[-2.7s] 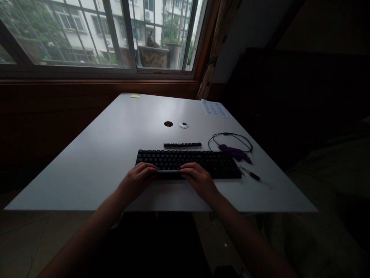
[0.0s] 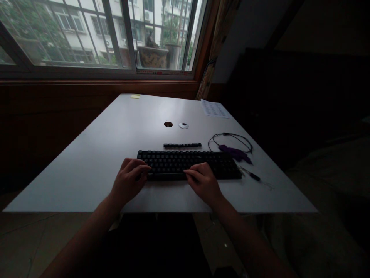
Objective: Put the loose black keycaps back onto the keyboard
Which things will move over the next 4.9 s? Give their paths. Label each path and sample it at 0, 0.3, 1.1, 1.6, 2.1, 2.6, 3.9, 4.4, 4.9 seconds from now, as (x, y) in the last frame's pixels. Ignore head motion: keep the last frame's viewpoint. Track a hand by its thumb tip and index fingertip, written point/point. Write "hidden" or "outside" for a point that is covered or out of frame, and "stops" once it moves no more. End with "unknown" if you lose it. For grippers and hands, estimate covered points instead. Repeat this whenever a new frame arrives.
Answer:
long black spacebar keycap: (168, 175) (168, 176) (168, 176) (168, 176) (168, 176) (168, 176) (171, 170) (167, 164) (173, 162)
left hand: (146, 172)/(151, 170) (153, 178)/(155, 176) (156, 178)/(155, 175) (156, 178)/(156, 176) (156, 178)/(155, 175) (156, 179)/(156, 178) (157, 177)/(156, 174) (156, 178)/(154, 178) (158, 181)/(158, 180)
right hand: (188, 175)/(183, 172) (185, 177)/(183, 174) (183, 177)/(183, 173) (183, 177)/(183, 174) (183, 175)/(182, 173) (182, 176)/(182, 174) (185, 172)/(187, 166) (176, 164)/(182, 155) (172, 162)/(177, 153)

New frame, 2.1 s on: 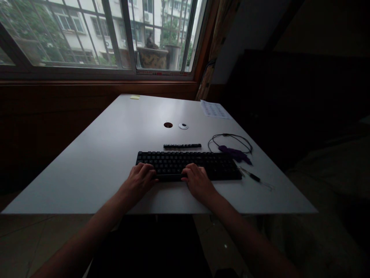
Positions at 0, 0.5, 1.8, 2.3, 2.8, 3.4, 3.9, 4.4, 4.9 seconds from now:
long black spacebar keycap: (168, 177) (168, 177) (171, 171) (168, 165) (173, 164) (183, 159) (178, 159) (165, 172) (167, 173)
right hand: (183, 176)/(182, 174) (183, 177)/(183, 174) (186, 173)/(187, 168) (176, 165)/(182, 156) (173, 163)/(178, 154) (183, 157)/(188, 155) (181, 161)/(180, 154) (171, 176)/(169, 173) (182, 176)/(178, 170)

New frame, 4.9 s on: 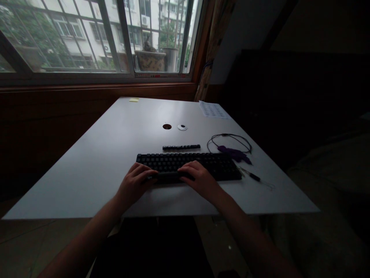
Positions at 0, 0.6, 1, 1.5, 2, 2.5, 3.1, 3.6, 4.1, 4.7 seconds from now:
left hand: (156, 179)/(158, 173) (156, 181)/(159, 178) (156, 181)/(158, 178) (155, 180)/(158, 177) (154, 180)/(158, 182) (154, 180)/(156, 182) (155, 184)/(158, 182) (138, 167)/(141, 165) (133, 163)/(136, 162) (134, 164)/(133, 159)
right hand: (181, 177)/(177, 172) (182, 180)/(178, 176) (183, 178)/(177, 173) (182, 179)/(177, 174) (181, 179)/(176, 177) (181, 179)/(176, 177) (181, 182)/(177, 180) (181, 187)/(171, 180) (186, 184)/(174, 180) (183, 188)/(175, 180)

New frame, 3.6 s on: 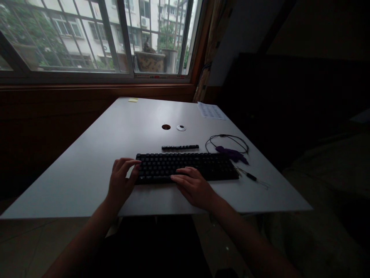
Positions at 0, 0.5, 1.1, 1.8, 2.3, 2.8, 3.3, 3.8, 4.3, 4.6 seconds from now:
small black keycap: (164, 148) (164, 148) (164, 148) (164, 148) (164, 148) (163, 147) (163, 145) (181, 175) (184, 178) (191, 172)
left hand: (137, 167)/(141, 164) (133, 163)/(135, 162) (134, 163)/(132, 159) (133, 161)/(133, 158) (151, 145)/(153, 145) (162, 149)/(163, 146) (161, 148)/(160, 147) (176, 181)/(175, 177) (178, 184)/(176, 180) (170, 173)/(170, 170)
right hand: (180, 186)/(170, 179) (185, 184)/(174, 179) (181, 188)/(174, 179) (179, 187)/(173, 177) (181, 184)/(174, 177) (204, 167)/(200, 160) (205, 166)/(200, 162) (185, 182)/(183, 175) (185, 181)/(182, 177) (191, 176)/(190, 171)

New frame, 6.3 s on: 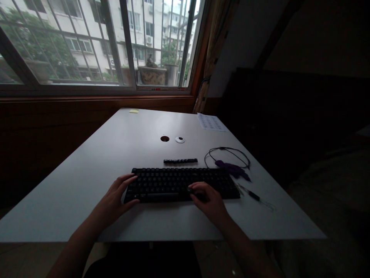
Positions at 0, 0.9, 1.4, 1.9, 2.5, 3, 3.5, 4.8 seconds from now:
small black keycap: (190, 191) (186, 194) stops
right hand: (193, 195)/(194, 191) (189, 197)/(186, 195) (187, 198)/(182, 196) (188, 196)/(185, 191) (187, 198)/(183, 196) (187, 197)/(183, 195) (187, 196)/(182, 194) (187, 198)/(183, 197)

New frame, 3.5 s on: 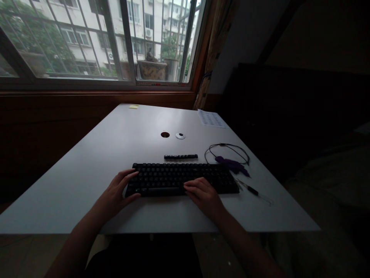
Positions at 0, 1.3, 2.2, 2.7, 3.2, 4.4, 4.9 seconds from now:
right hand: (188, 191)/(183, 188) (187, 192)/(183, 192) (187, 193)/(184, 195) (188, 193)/(184, 194) (185, 195)/(183, 194) (193, 203)/(186, 193) (193, 202)/(186, 190)

